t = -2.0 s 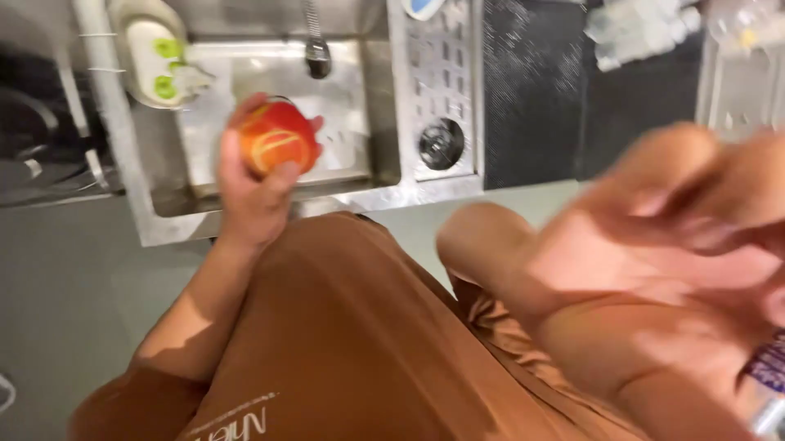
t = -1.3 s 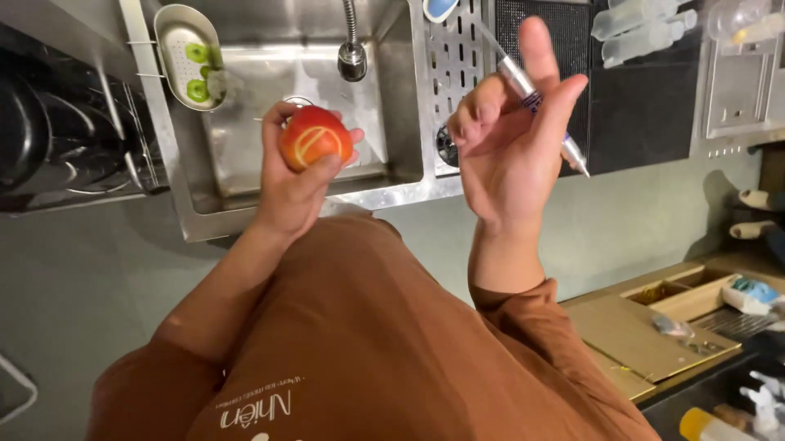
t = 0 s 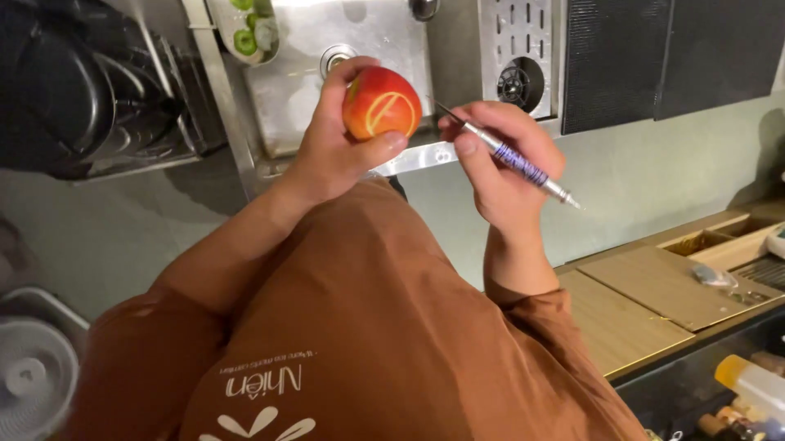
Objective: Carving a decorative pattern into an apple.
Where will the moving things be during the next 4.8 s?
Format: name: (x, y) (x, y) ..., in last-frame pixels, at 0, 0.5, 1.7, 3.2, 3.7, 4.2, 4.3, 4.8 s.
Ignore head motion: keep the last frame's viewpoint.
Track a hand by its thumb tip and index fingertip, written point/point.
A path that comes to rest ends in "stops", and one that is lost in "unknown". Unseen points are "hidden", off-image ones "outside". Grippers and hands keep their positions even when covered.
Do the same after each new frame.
carving knife with iridescent handle: (509, 156) (491, 183) (486, 185) (485, 190) (485, 194) (487, 198) (487, 197) (486, 181)
left hand: (397, 139)/(378, 67) (401, 157)/(397, 72) (398, 157)/(393, 80) (397, 153)/(391, 74) (399, 153)/(395, 74) (397, 150)/(397, 69) (395, 150)/(395, 69) (393, 150)/(389, 74)
right hand: (471, 131)/(484, 110) (435, 153)/(441, 147) (428, 154)/(432, 150) (429, 158)/(435, 148) (432, 158)/(437, 149) (434, 160)/(442, 150) (433, 160)/(442, 149) (432, 148)/(437, 138)

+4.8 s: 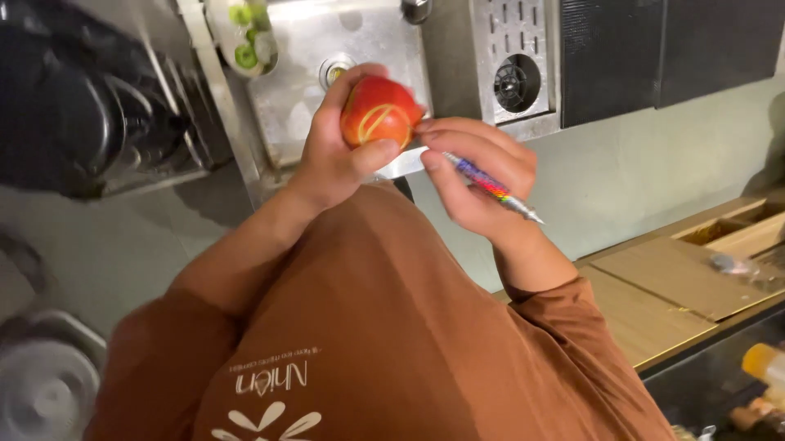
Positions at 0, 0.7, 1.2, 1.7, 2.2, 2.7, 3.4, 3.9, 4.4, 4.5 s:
red apple: (379, 114) (377, 96) (375, 98) (402, 110) (395, 115) (397, 118) (395, 115) (396, 113) (401, 109) (400, 106)
carving knife with iridescent handle: (480, 178) (489, 162) (503, 177) (502, 204) (474, 203) (483, 201) (484, 195) (487, 194) (489, 191) (488, 184)
left hand: (389, 152)/(382, 79) (387, 122)/(381, 59) (383, 119)/(376, 53) (408, 134)/(392, 61) (410, 156)/(401, 71) (411, 158)/(404, 76) (410, 155)/(403, 73) (408, 150)/(403, 67) (406, 138)/(407, 66) (405, 137)/(409, 69)
right hand: (426, 148)/(430, 138) (457, 153)/(463, 133) (468, 161)/(476, 139) (440, 177)/(454, 164) (430, 167)/(438, 163) (434, 166)/(440, 162) (434, 161)/(442, 156) (437, 158)/(446, 155) (445, 152)/(455, 150) (444, 148)/(454, 147)

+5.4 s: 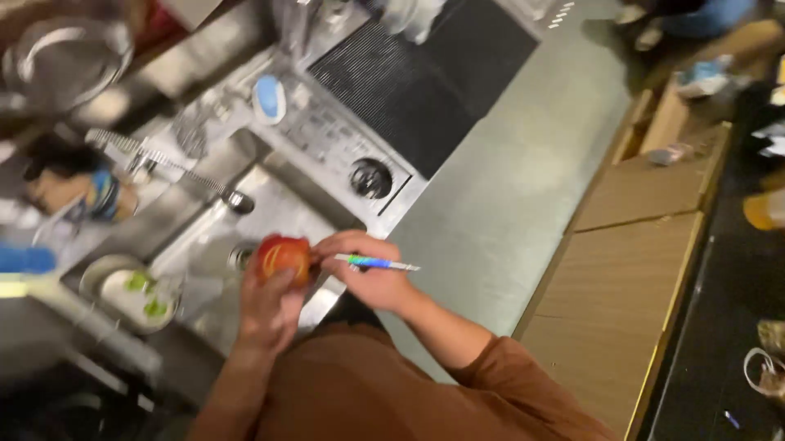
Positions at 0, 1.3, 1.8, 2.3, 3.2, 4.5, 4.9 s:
red apple: (283, 261) (264, 299) (255, 303) stops
carving knife with iridescent handle: (362, 261) (338, 270) (331, 266) (338, 300) (334, 319) (339, 327) (344, 313)
left hand: (283, 274)/(274, 243) (284, 323)/(255, 270) (279, 323)/(249, 273) (275, 313)/(237, 277) (268, 322)/(237, 274) (270, 324)/(239, 274) (273, 316)/(239, 268)
right hand: (323, 270)/(317, 263) (327, 277)/(317, 274) (323, 272)/(311, 271) (306, 309)/(309, 295) (291, 314)/(291, 312) (297, 317)/(299, 310) (304, 304)/(306, 293)

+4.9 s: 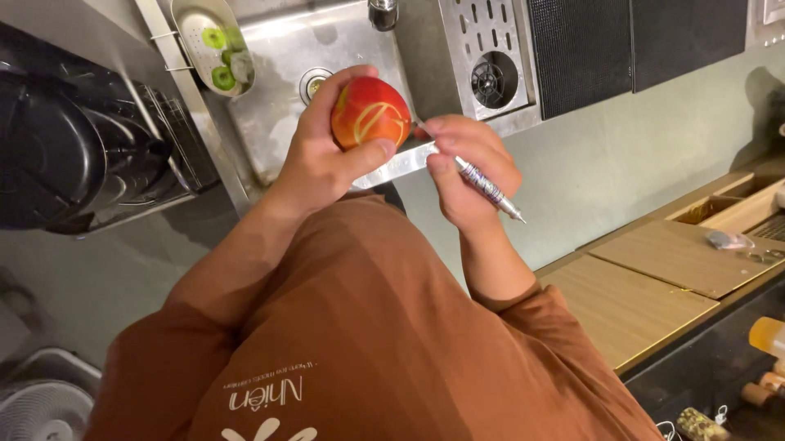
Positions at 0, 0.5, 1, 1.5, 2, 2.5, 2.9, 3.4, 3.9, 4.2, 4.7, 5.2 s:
red apple: (370, 115) (371, 111) (372, 116) (372, 114) (360, 102) (361, 87) (362, 94) (366, 96) (366, 97) (361, 102) (357, 112) (358, 113)
carving knife with iridescent handle: (473, 175) (462, 176) (455, 190) (461, 181) (495, 103) (482, 113) (473, 145) (462, 159) (462, 163) (458, 167) (458, 172) (457, 176)
left hand: (387, 144)/(374, 71) (387, 146)/(372, 72) (386, 152)/(378, 78) (386, 148)/(381, 81) (386, 137)/(357, 64) (379, 119)/(344, 48) (390, 130)/(350, 44) (378, 119)/(366, 50) (380, 127)/(364, 56) (378, 129)/(361, 59) (374, 137)/(358, 67) (375, 142)/(358, 73)
right hand: (433, 145)/(444, 133) (415, 156)/(426, 144) (405, 157)/(419, 154) (420, 143)/(432, 145) (471, 82)/(465, 60) (454, 95)/(461, 63) (427, 124)/(433, 102) (408, 136)/(413, 122) (407, 140)/(410, 126) (402, 143)/(406, 129) (401, 149)/(403, 135) (401, 153)/(403, 141)

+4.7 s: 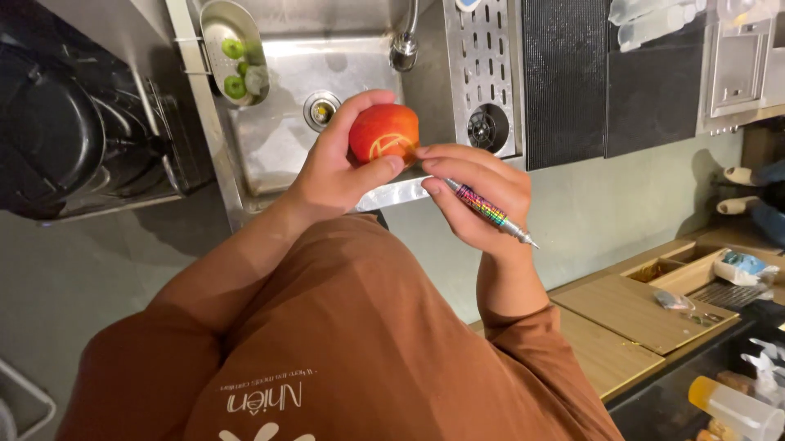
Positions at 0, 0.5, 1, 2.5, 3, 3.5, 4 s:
carving knife with iridescent handle: (477, 202) (475, 206) (475, 205) (479, 214) (477, 216) (485, 211) (500, 224)
right hand: (426, 175)/(432, 163) (425, 179)/(430, 168) (422, 177)/(428, 166) (434, 178)/(441, 171) (435, 173)/(441, 168) (440, 174)/(448, 170) (456, 188)/(465, 179)

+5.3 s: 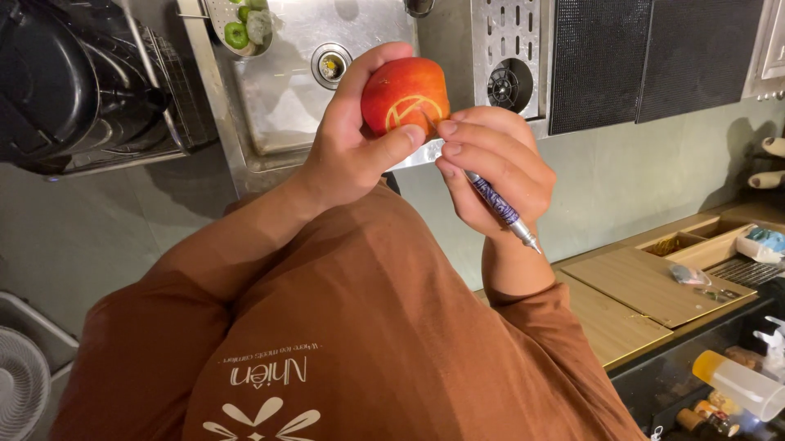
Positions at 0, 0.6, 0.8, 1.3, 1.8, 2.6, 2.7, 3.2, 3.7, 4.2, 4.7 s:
red apple: (405, 97) (404, 101) (403, 103) (403, 102) (403, 107) (397, 91) (398, 92) (393, 91) (387, 93) (394, 93) (395, 96)
carving knife with iridescent handle: (489, 195) (487, 200) (480, 201) (491, 192) (520, 150) (511, 155) (484, 156) (474, 136) (510, 127) (539, 114) (533, 108)
sliver of apple peel: hidden hidden hidden hidden hidden (426, 108) (428, 109) (423, 105) (446, 92) hidden hidden
left hand: (414, 135)/(401, 60) (408, 129)/(404, 53) (408, 126)/(406, 58) (408, 128)/(405, 60) (412, 142)/(402, 57) (416, 136)/(390, 52) (417, 136)/(390, 53) (418, 136)/(393, 51) (402, 113)/(390, 55) (397, 112)/(392, 61) (404, 123)/(385, 47)
right hand: (437, 148)/(451, 148) (444, 149)/(455, 153) (436, 146)/(449, 149) (447, 154)/(461, 150) (478, 154)/(478, 136) (486, 113)/(499, 91) (442, 122)/(466, 97) (433, 110)/(451, 94) (455, 99)/(488, 74) (534, 90)/(512, 67) (535, 86)/(504, 80)

